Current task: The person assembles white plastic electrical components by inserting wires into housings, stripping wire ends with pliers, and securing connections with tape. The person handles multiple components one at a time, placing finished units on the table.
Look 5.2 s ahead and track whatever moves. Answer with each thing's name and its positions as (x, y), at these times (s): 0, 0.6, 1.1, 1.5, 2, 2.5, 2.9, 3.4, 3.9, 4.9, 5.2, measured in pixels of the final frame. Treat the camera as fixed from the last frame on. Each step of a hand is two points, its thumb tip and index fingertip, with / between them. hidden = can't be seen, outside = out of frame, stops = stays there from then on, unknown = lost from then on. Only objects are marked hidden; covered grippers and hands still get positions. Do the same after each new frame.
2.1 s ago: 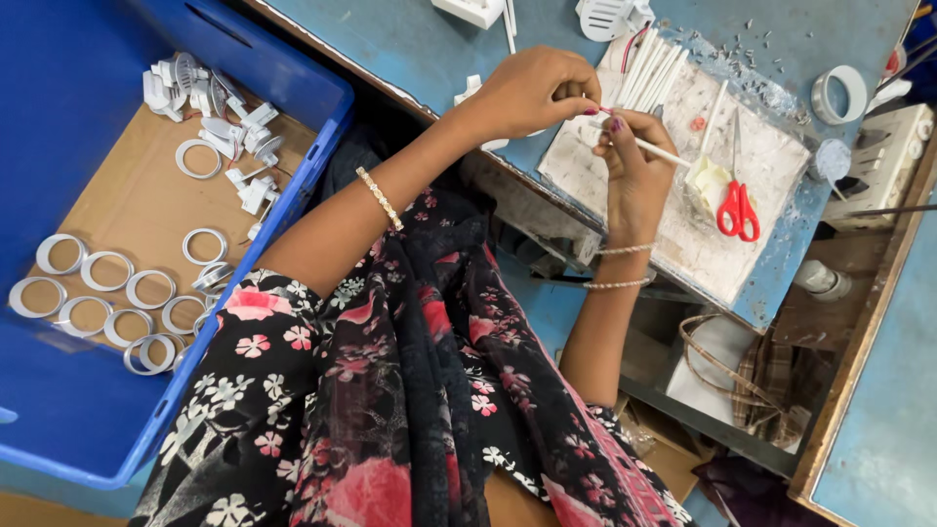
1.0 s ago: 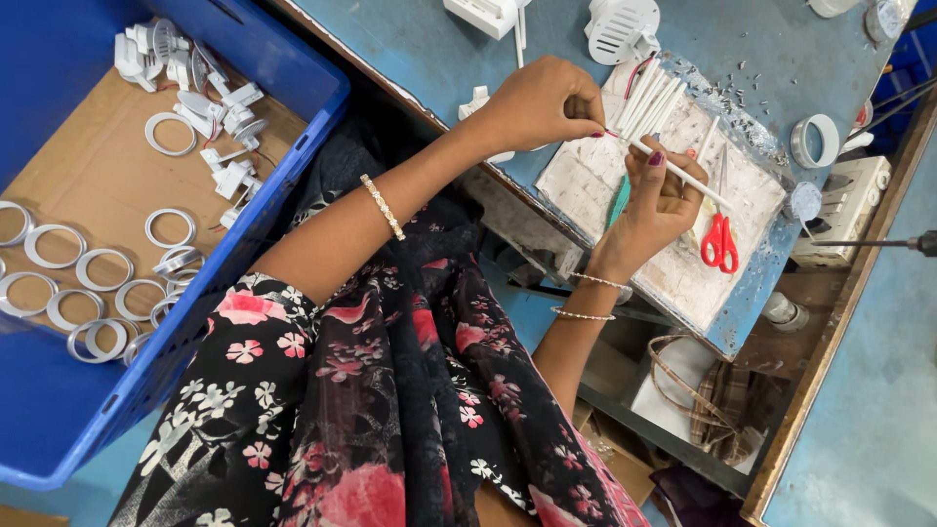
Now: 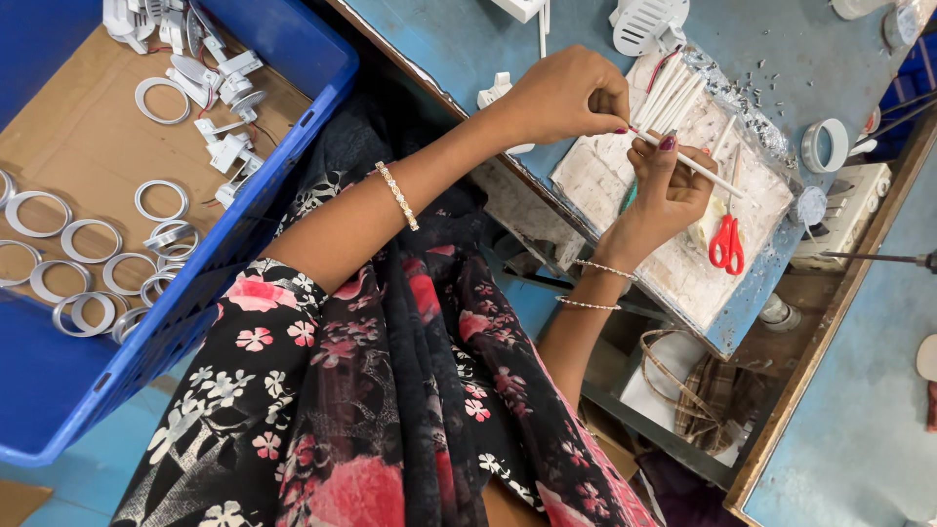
white fixture with round disc, adapter block and wires: (504, 108) (505, 99) (547, 85) (546, 77) (552, 74) (567, 78) (569, 84) (586, 94) (571, 106) outside outside
white fixture with slotted disc, adapter block and wires: (521, 7) (521, 7) (521, 7) (521, 7) (521, 7) (521, 7) (521, 7) (521, 7) (521, 7) (521, 7) outside
short white wire sleeve: (690, 162) (685, 147) (656, 98) (625, 91) (633, 91) (627, 101) (614, 108) (615, 118) (624, 115) outside outside
left hand: (620, 127)/(610, 120) (637, 120)/(615, 112) (607, 57)/(620, 22) (600, 53)/(613, 6) (602, 64)/(614, 46) (603, 66)/(615, 50) (607, 73)/(619, 56) (614, 84)/(626, 70) (606, 84)/(609, 73) (553, 9)/outside (541, 38)/(574, 19)
right hand: (674, 143)/(676, 146) (649, 121)/(654, 112) (624, 87)/(619, 86) (598, 77)/(589, 88) (598, 90)/(588, 94) (606, 95)/(600, 92) (618, 112)/(613, 107) (616, 125)/(613, 114) (616, 132)/(604, 122) (604, 148)/(590, 147) (596, 149)/(586, 149)

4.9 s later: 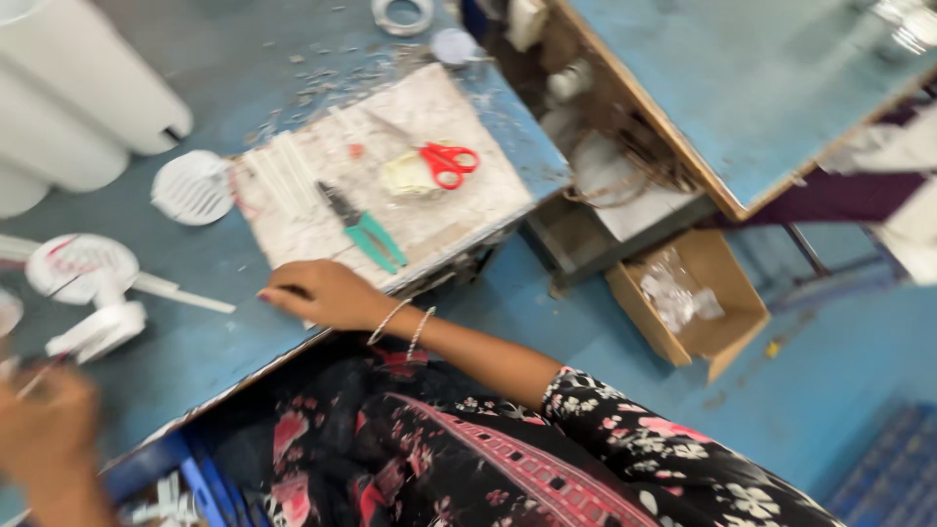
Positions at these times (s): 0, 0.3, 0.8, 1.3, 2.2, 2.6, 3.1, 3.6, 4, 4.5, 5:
white fixture with round disc, adapter block and wires: (22, 388) outside stops
white fixture with slotted disc, adapter block and wires: (91, 293) (94, 278) (122, 286) (234, 264) (184, 304) (182, 296) (173, 301) (216, 298) (224, 309) (230, 302) (230, 301)
short white wire sleeve: (57, 355) outside stops
left hand: (87, 352)/(49, 313) (139, 332)/(127, 303) (138, 326)/(123, 307) (236, 349)/(260, 333) (253, 292)/(238, 278) (223, 309)/(226, 288) (215, 319)/(218, 299) (220, 264)/(227, 251) (229, 260)/(240, 239) (250, 246)/(271, 268) (251, 246)/(275, 267)
right hand: (266, 300)/(271, 297) (267, 302)/(274, 299) (260, 298)/(262, 295) (272, 266)/(264, 224) (253, 309)/(242, 292) (253, 289)/(248, 274) (237, 285)/(231, 277) (246, 280)/(231, 253) (256, 266)/(244, 256) (259, 253)/(234, 240) (260, 251)/(252, 248)

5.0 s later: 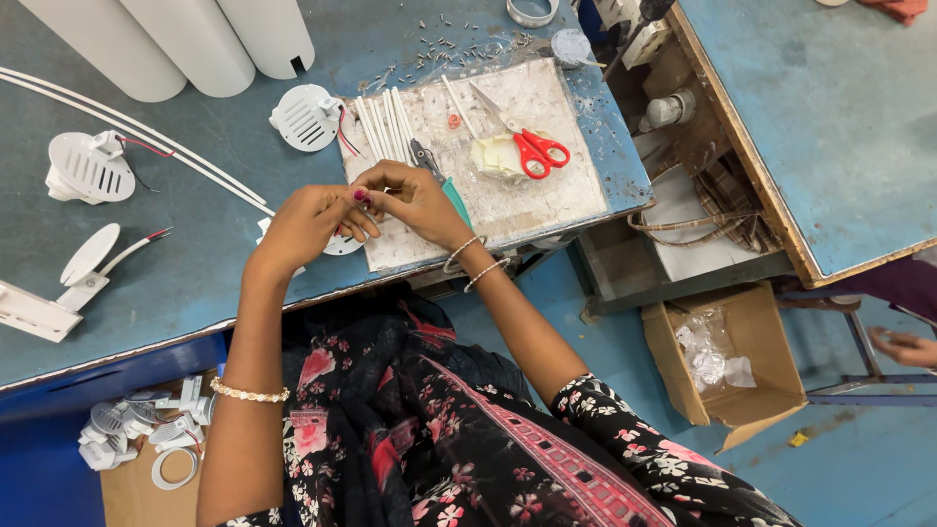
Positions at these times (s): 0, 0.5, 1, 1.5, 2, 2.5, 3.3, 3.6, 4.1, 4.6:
white fixture with slotted disc, adapter block and wires: (322, 239) (319, 246) (316, 245) (317, 245) (317, 242) (311, 221) (314, 223) (315, 222) (312, 232) (309, 245)
left hand: (359, 191)/(372, 215) (345, 207)/(347, 206) (343, 207)/(346, 207) (347, 207)/(350, 208) (341, 207)/(350, 212) (353, 214)/(354, 216) (353, 222)/(355, 218) (354, 224)/(356, 217) (353, 223)/(352, 214) (358, 230)/(355, 228)
right hand: (366, 196)/(357, 192) (366, 199)/(364, 197) (367, 191)/(365, 199) (363, 194)/(365, 206) (359, 194)/(359, 204) (356, 187)/(356, 199) (356, 189)/(356, 205) (356, 190)/(356, 203) (355, 189)/(354, 204) (360, 195)/(365, 214)

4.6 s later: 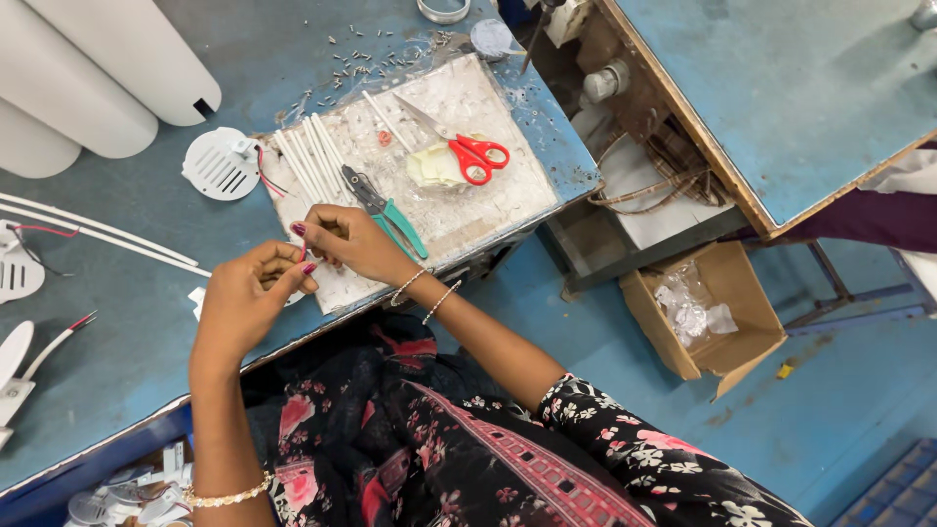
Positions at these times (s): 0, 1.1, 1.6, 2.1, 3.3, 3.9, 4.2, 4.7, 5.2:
white fixture with slotted disc, adapter block and wires: (256, 293) (280, 287) (257, 288) (240, 297) (262, 282) (272, 283) (265, 280) stops
left hand: (306, 269)/(303, 265) (291, 265)/(283, 259) (298, 261)/(297, 258) (300, 267)/(294, 265) (325, 247)/(320, 249) stops
right hand: (302, 230)/(313, 248) (299, 229)/(297, 243) (305, 223)/(308, 242) (299, 222)/(310, 245) (308, 221)/(319, 245) (316, 217)/(327, 238) (310, 214)/(318, 234) (311, 220)/(321, 239) (301, 220)/(316, 243)

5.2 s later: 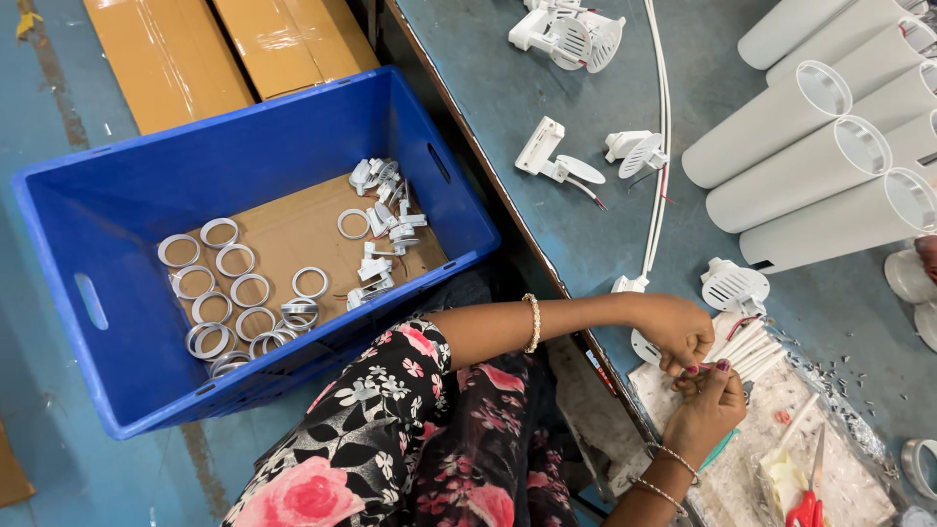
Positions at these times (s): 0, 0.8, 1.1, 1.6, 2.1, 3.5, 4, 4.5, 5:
white fixture with slotted disc, adapter block and wires: (641, 322) (636, 323) (640, 319) (643, 319) (646, 318) (633, 330) (629, 349) stops
short white wire sleeve: (796, 420) (796, 420) (796, 420) (796, 420) (796, 420) hidden (706, 374) (730, 393) (726, 387)
left hand: (692, 374)/(682, 365) (695, 382)/(678, 365) (690, 363)/(682, 359) (688, 361)/(686, 360) (692, 364)/(688, 361) (664, 360)/(660, 357) (655, 356)/(658, 355) (651, 348)/(654, 349) (650, 351)/(653, 349)
right hand: (728, 365)/(700, 372) (722, 372)/(692, 386) (716, 367)/(694, 365) (717, 366)/(694, 368) (716, 367)/(692, 367) (723, 401)/(735, 387) (686, 366)/(683, 361) (693, 379)/(691, 373) (683, 373)/(676, 369)

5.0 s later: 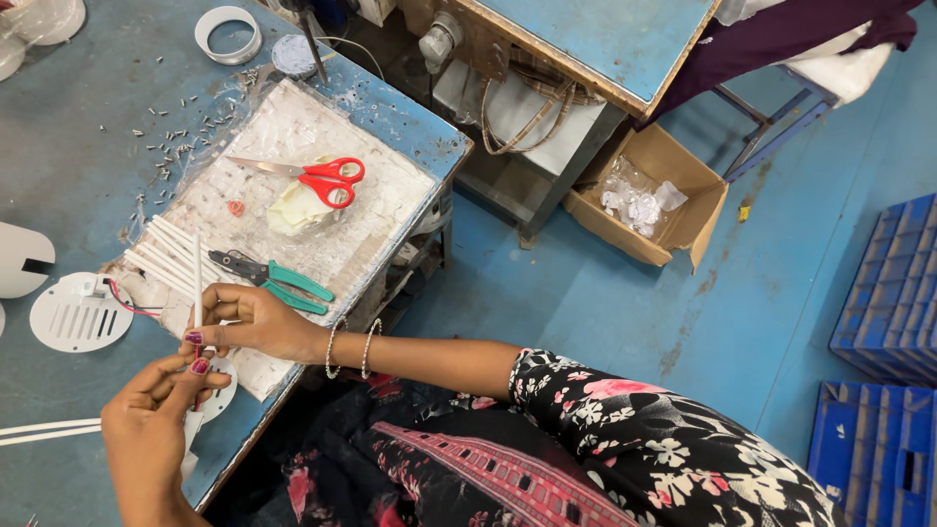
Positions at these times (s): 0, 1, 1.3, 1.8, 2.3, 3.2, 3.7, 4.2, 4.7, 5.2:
white fixture with slotted disc, adapter block and wires: (202, 407) (166, 426) (129, 499) (120, 508) (137, 453) (113, 463) (122, 459) (134, 423) (152, 374) (140, 389)
short white wire sleeve: (198, 281) (170, 348) (138, 426) outside outside outside outside outside (154, 398) (136, 383)
left hand: (198, 368)/(200, 350) (178, 375)/(162, 370) (141, 421)/(124, 415) (143, 331)/(117, 319) (149, 314)/(142, 294) (124, 324)/(128, 311) (127, 325)/(132, 312) (133, 328)/(141, 316) (139, 329)/(140, 314) (145, 355)/(144, 342)
right hand: (202, 335)/(206, 333) (185, 355)/(183, 350) (140, 406)/(134, 403) outside outside outside outside outside (137, 433)/(106, 430) (163, 371)/(139, 365)

